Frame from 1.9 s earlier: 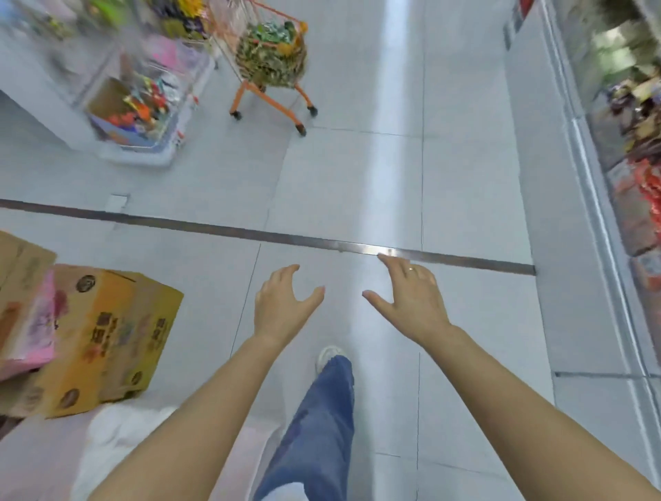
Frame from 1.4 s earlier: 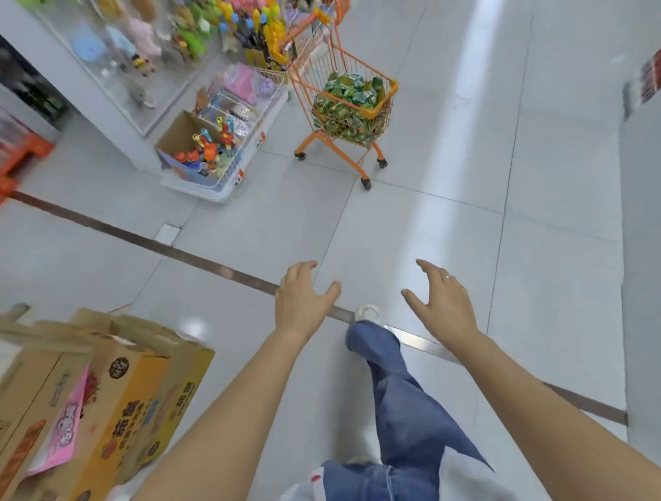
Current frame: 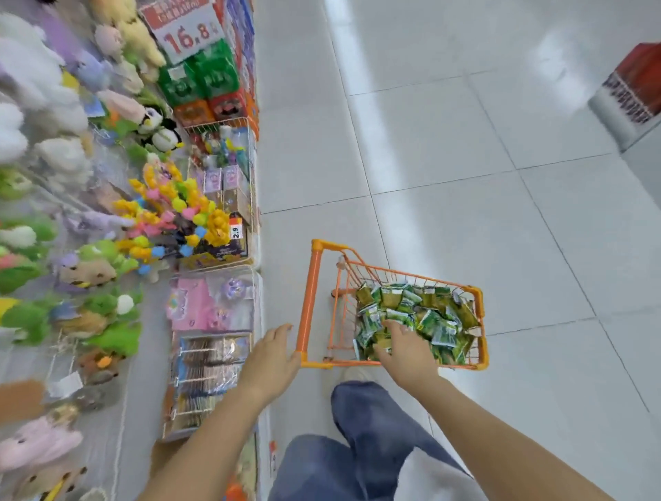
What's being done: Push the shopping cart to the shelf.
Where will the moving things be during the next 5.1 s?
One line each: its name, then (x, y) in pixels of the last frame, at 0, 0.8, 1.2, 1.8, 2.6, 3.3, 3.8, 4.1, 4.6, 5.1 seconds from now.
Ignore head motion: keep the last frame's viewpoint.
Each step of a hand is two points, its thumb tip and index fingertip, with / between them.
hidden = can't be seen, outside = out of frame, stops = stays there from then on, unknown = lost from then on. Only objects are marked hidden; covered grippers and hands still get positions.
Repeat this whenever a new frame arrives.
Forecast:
orange shopping cart: (398, 315) (393, 319) (439, 342) (590, 440) outside outside outside outside outside hidden
left hand: (297, 350)/(288, 322) (316, 272)/(307, 270) (367, 284)/(376, 284) (536, 378)/(532, 374) outside outside outside outside unknown
right hand: (376, 341)/(385, 318) (304, 320)/(304, 337) (357, 336)/(352, 355) (529, 462)/(525, 475) outside outside outside unknown

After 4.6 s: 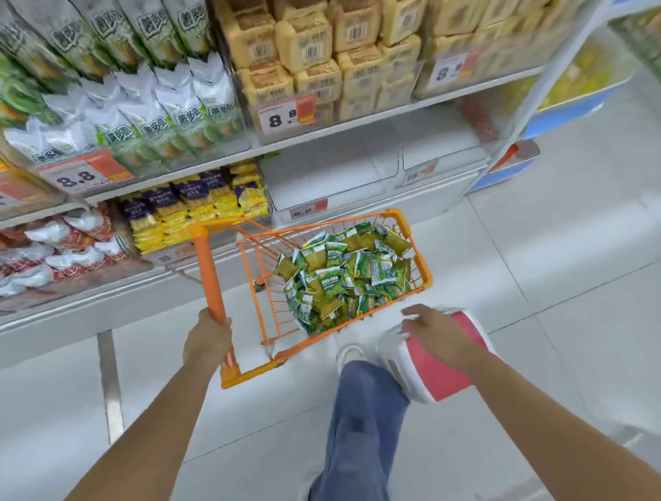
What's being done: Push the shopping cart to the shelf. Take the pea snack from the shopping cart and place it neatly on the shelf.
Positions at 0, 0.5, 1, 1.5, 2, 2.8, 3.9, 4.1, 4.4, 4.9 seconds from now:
orange shopping cart: (320, 284) (350, 257) (355, 252) (348, 268) (336, 272) (305, 279) stops
green pea snack packet: hidden hidden hidden (341, 228) (363, 234) (349, 191) (268, 149) (268, 151) (279, 153) (279, 153)
green pea snack packet: hidden hidden hidden (350, 272) (350, 272) (350, 272) (350, 272) (350, 272) (350, 272) (335, 267)
left hand: (225, 316)/(216, 319) (257, 301)/(250, 303) (343, 227)/(337, 222) (350, 233)/(336, 250) (379, 238)/(363, 242) (358, 196)/(348, 190) (319, 178)/(302, 180) (319, 178)/(303, 182) (318, 186)/(313, 182) (352, 271)/(325, 270)
right hand: (406, 318)/(401, 313) (452, 246)/(444, 250) (381, 207)/(372, 205) (361, 205)/(352, 203) (382, 214)/(371, 205) (348, 187)/(358, 193) (266, 151)/(276, 147) (267, 151)/(277, 145) (298, 153)/(307, 150) (353, 235)/(354, 235)

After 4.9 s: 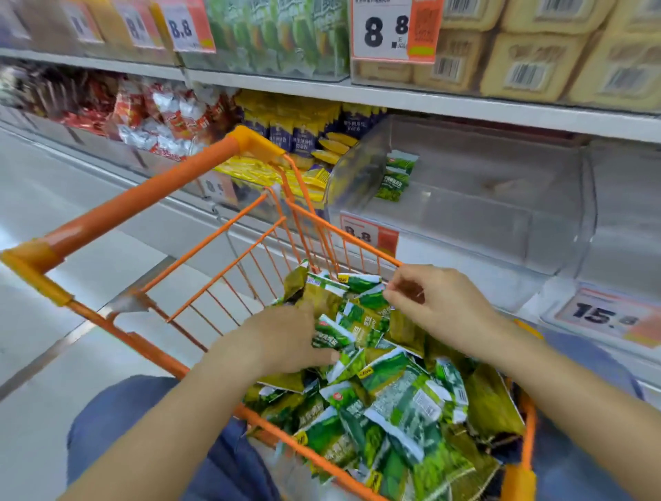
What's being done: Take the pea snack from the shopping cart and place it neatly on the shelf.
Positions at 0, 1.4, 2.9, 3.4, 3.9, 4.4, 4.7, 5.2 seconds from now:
green pea snack packet: (330, 335) (395, 186) (393, 185) stops
green and yellow pea snack packet: hidden hidden hidden hidden (374, 246) (478, 212) outside outside
left hand: (339, 355)/(309, 320) (333, 204)/(325, 209) (332, 203)/(328, 214) (387, 283)/(353, 290) (371, 246)/(388, 254) (453, 224)/(458, 224) (648, 235)/outside (635, 256)/(604, 254)
right hand: (383, 291)/(385, 296) (394, 177)/(404, 179) (383, 186)/(394, 193) (381, 216)/(375, 223) (389, 222)/(374, 225) (465, 222)/(472, 205) (654, 246)/(655, 235) outside

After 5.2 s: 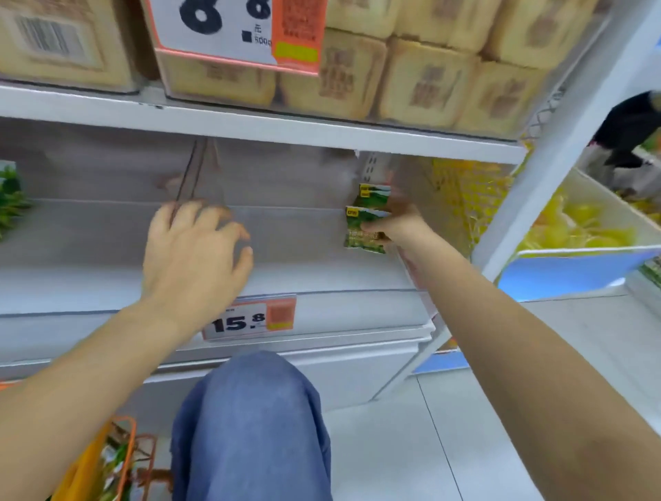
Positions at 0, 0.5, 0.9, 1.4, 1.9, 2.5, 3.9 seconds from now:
green and yellow pea snack packet: (367, 229) (362, 211) (354, 214) (261, 251) (261, 251) hidden hidden
left hand: (245, 251)/(234, 251) (238, 246)/(240, 250) (238, 246)/(245, 250) outside outside outside outside
right hand: (356, 226)/(368, 215) (386, 205)/(386, 189) (367, 200)/(368, 182) outside outside outside outside

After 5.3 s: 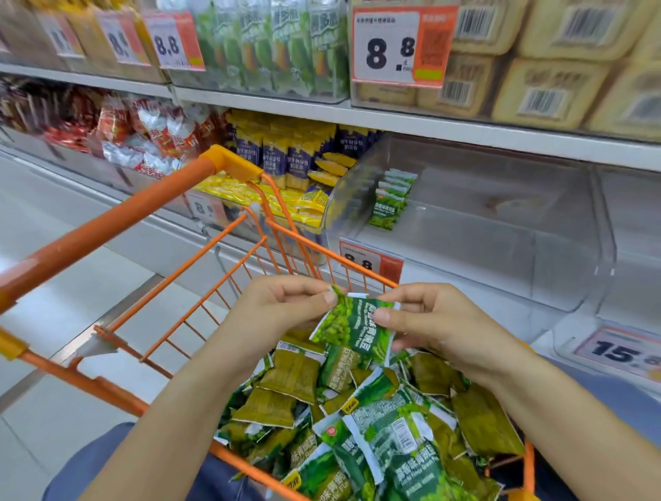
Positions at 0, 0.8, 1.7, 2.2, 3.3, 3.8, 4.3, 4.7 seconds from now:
green pea snack packet: (356, 325) (404, 242) (382, 215) stops
green and yellow pea snack packet: (368, 394) (368, 394) (368, 394) (368, 394) (372, 393) (467, 303) outside outside
left hand: (337, 294)/(344, 295) (390, 254)/(377, 252) (346, 229)/(341, 217) (348, 233)/(344, 220) (387, 375)/(364, 371) (479, 260)/(469, 272) (628, 271)/(576, 238) (629, 270)/(575, 240)
right hand: (374, 324)/(366, 310) (408, 244)/(390, 241) (378, 218)/(395, 220) (391, 204)/(407, 192) (386, 303)/(379, 309) (477, 307)/(461, 303) outside outside

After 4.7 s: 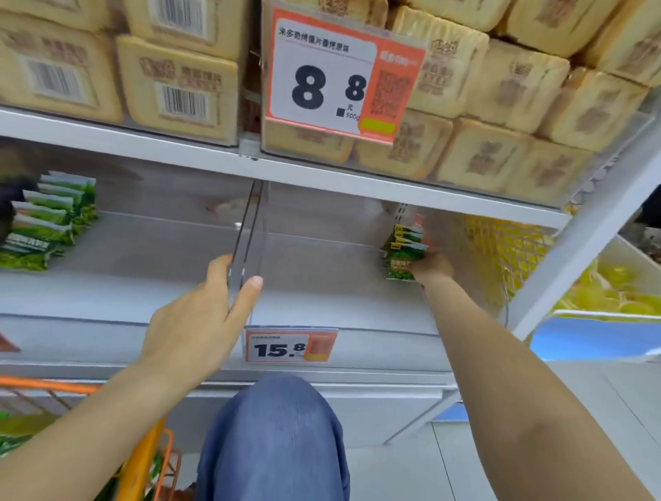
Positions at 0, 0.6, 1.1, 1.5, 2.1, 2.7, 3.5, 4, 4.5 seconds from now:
green and yellow pea snack packet: (406, 261) (404, 252) (279, 308) (279, 308) hidden hidden hidden hidden hidden
left hand: (252, 272)/(227, 245) (259, 278)/(236, 249) outside/(25, 466) outside outside outside outside outside outside
right hand: (411, 265)/(415, 265) (398, 259)/(399, 263) (27, 406)/(60, 407) outside/(9, 449) outside outside (25, 255)/(13, 264) (14, 271)/(40, 263) (20, 239)/(40, 246)

